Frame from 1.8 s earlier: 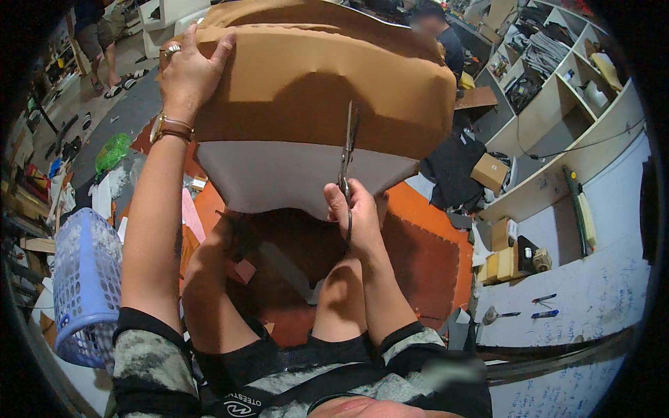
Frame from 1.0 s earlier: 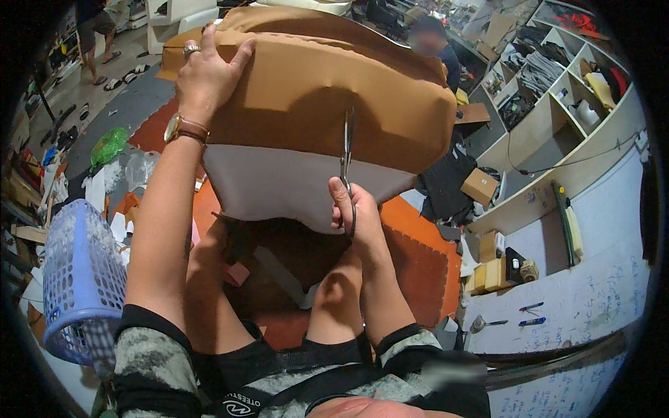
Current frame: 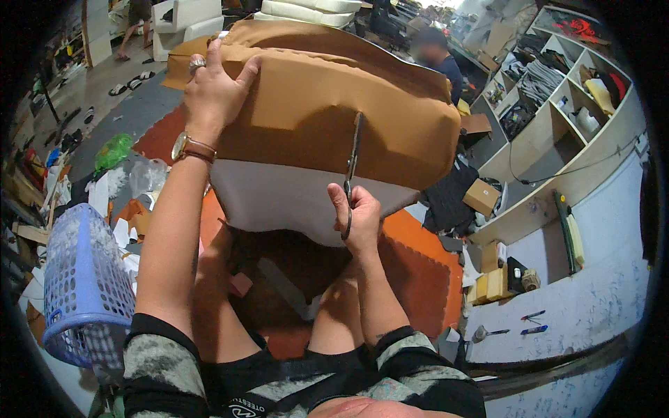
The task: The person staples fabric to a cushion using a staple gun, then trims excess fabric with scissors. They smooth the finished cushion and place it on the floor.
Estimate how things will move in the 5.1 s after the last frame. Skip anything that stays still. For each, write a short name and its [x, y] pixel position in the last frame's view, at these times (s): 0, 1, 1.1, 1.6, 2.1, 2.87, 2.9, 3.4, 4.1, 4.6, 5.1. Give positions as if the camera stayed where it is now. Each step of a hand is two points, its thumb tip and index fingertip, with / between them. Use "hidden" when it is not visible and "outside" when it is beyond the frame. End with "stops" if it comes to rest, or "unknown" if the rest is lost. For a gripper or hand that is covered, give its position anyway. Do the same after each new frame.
tan and grey upholstered cushion: [320, 132] [328, 205] [327, 214] [306, 262] [305, 261] [308, 263] [307, 261] [307, 252] stops
large metal scissors: [351, 173] [364, 285] [364, 287] [347, 350] [340, 358] [335, 359] [335, 358] [338, 357] [334, 358] [331, 348] [329, 342]
left hand: [259, 60]/[214, 38] [232, 149]/[173, 110] [226, 172]/[165, 134] [211, 256]/[149, 226] [316, 313]/[311, 310] [321, 308]/[316, 305] [320, 307]/[316, 304] [320, 298]/[317, 296] stops
right hand: [330, 186]/[345, 211] [365, 291]/[361, 320] [354, 302]/[355, 329] [340, 365]/[345, 378] [334, 375]/[339, 389] [328, 377]/[334, 389] [327, 377]/[335, 389] [331, 372]/[337, 389] [329, 374]/[333, 390] [321, 366]/[330, 377] [310, 357]/[317, 370]

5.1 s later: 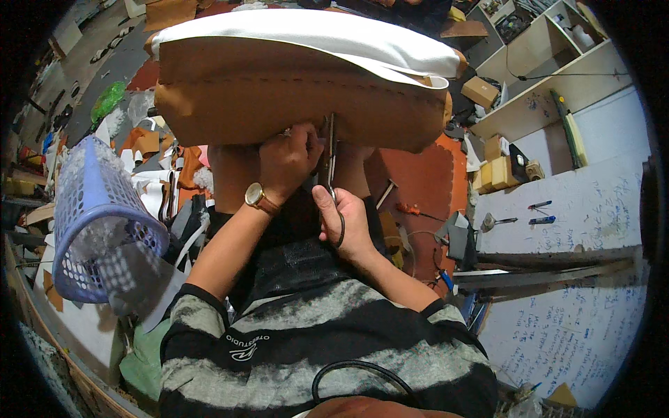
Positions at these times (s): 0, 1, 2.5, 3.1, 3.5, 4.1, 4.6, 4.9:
tan and grey upholstered cushion: [305, 85] [301, 85] [302, 84] [300, 84] [299, 76] [280, 93] [275, 97] [277, 98]
large metal scissors: [331, 176] [324, 190] [311, 172] [312, 181] [373, 146] [359, 107] [347, 109] [326, 106]
left hand: [316, 138]/[312, 134] [274, 130]/[265, 90] [181, 69]/[163, 65] [181, 72]/[164, 66] [188, 69]/[171, 63] stops
right hand: [313, 191]/[322, 215] [314, 213]/[326, 220] [296, 187]/[315, 217] [295, 200]/[320, 222] [390, 179]/[407, 160] [397, 107]/[396, 96] [387, 105]/[383, 94] [361, 96]/[366, 92]

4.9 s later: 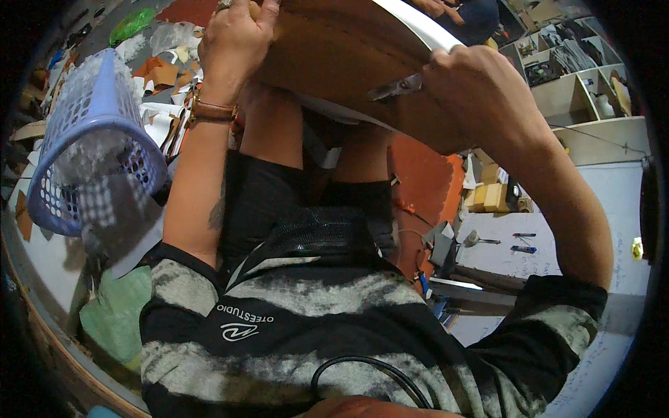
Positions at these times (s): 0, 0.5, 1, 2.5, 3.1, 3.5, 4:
tan and grey upholstered cushion: [353, 61] [357, 61] [363, 57] [389, 48] [385, 8] [388, 2] [386, 2]
large metal scissors: [410, 85] [394, 90] hidden [373, 151] [386, 43] [390, 32] [386, 34]
left hand: outside outside outside [304, 14]/outside outside outside outside
right hand: [445, 89]/[448, 87] [432, 99]/[434, 93] [409, 122]/[427, 119] [363, 168]/[364, 180] [374, 50]/[367, 72] [381, 38]/[371, 60] [378, 41]/[368, 62]

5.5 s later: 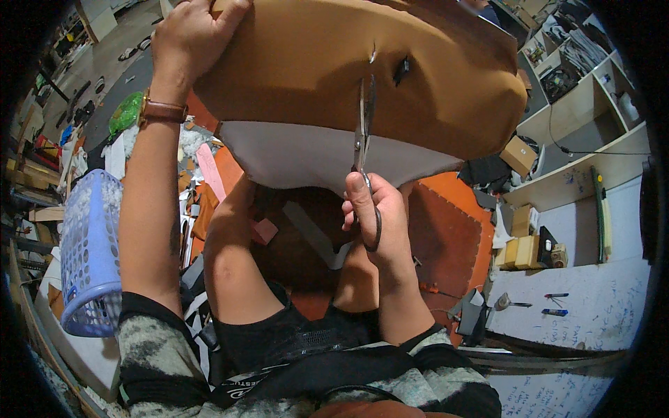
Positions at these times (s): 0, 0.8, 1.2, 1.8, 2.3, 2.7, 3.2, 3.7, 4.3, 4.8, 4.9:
tan and grey upholstered cushion: [353, 89] [345, 79] [339, 90] [342, 108] [355, 121] [356, 120] [345, 117] [345, 116] [357, 124] stops
large metal scissors: [362, 152] [364, 138] [369, 149] [387, 35] [380, 24] [379, 19] [391, 11] [400, 19] [392, 27] [382, 26] [381, 24]
left hand: outside outside [249, 9]/outside [249, 28]/[215, 1] [337, 88]/[318, 11] [339, 74]/[323, 15] [352, 60]/[335, 10] [348, 84]/[331, 10] [359, 121]/[337, 30] [350, 122]/[345, 33] [346, 115]/[345, 29]
right hand: [346, 174]/[348, 199] [331, 162]/[351, 175] [342, 174]/[365, 193] [369, 82]/[431, 48] [384, 81]/[427, 41] [390, 72]/[425, 38] [410, 64]/[444, 31] [406, 71]/[441, 37] [401, 74]/[434, 47] [399, 73]/[429, 44] [401, 69]/[430, 41]

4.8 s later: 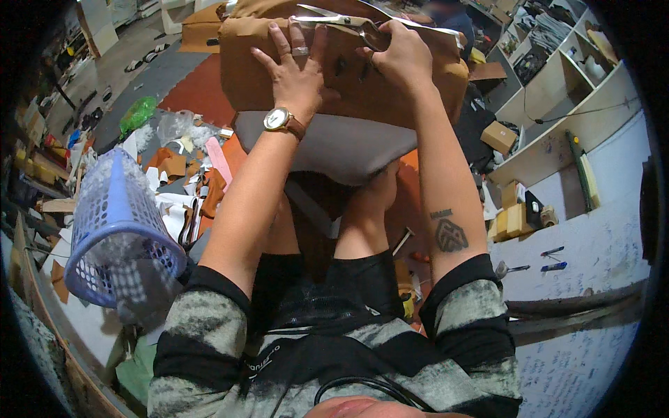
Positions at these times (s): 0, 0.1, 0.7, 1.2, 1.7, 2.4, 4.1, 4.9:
tan and grey upholstered cushion: [337, 90] [338, 90] [345, 68] [345, 52] [343, 48] [342, 48] [343, 57] [342, 58]
large metal scissors: [351, 22] [351, 21] [409, 148] [344, 90] [339, 71] [340, 70] [358, 80] [360, 68]
left hand: [335, 90]/[327, 27] [332, 85]/[327, 24] [328, 33]/outside [326, 38]/outside [327, 34]/outside [329, 36]/outside [334, 50]/outside unknown
right hand: [365, 51]/[385, 30] [366, 48]/[385, 29] [386, 147]/[385, 160] [332, 101]/[336, 125] [334, 73]/[332, 105] [333, 72]/[334, 103] [349, 86]/[349, 115] [345, 77]/[356, 108]

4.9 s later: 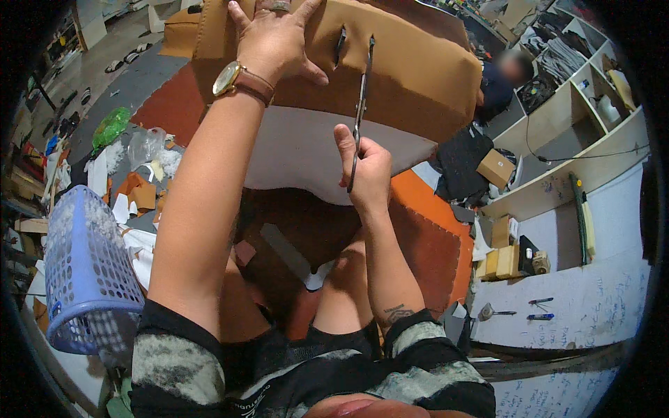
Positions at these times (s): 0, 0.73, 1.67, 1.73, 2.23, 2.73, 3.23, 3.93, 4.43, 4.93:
tan and grey upholstered cushion: [336, 99] [335, 99] [332, 106] [335, 105] [348, 104] [362, 111] [365, 114] [352, 109] [348, 125] [335, 146]
large metal scissors: [359, 115] [418, 32] [407, 44] [408, 46] [338, 19] [374, 26] [371, 27] [372, 31] [380, 58] [397, 88]
right hand: [337, 129]/[349, 169] [393, 42]/[430, 33] [392, 70]/[428, 44] [391, 69]/[429, 42] [384, 57]/[423, 29] [390, 61]/[424, 35] [390, 65]/[424, 39] [390, 67]/[423, 40] [380, 96]/[418, 67] [390, 126]/[432, 94]

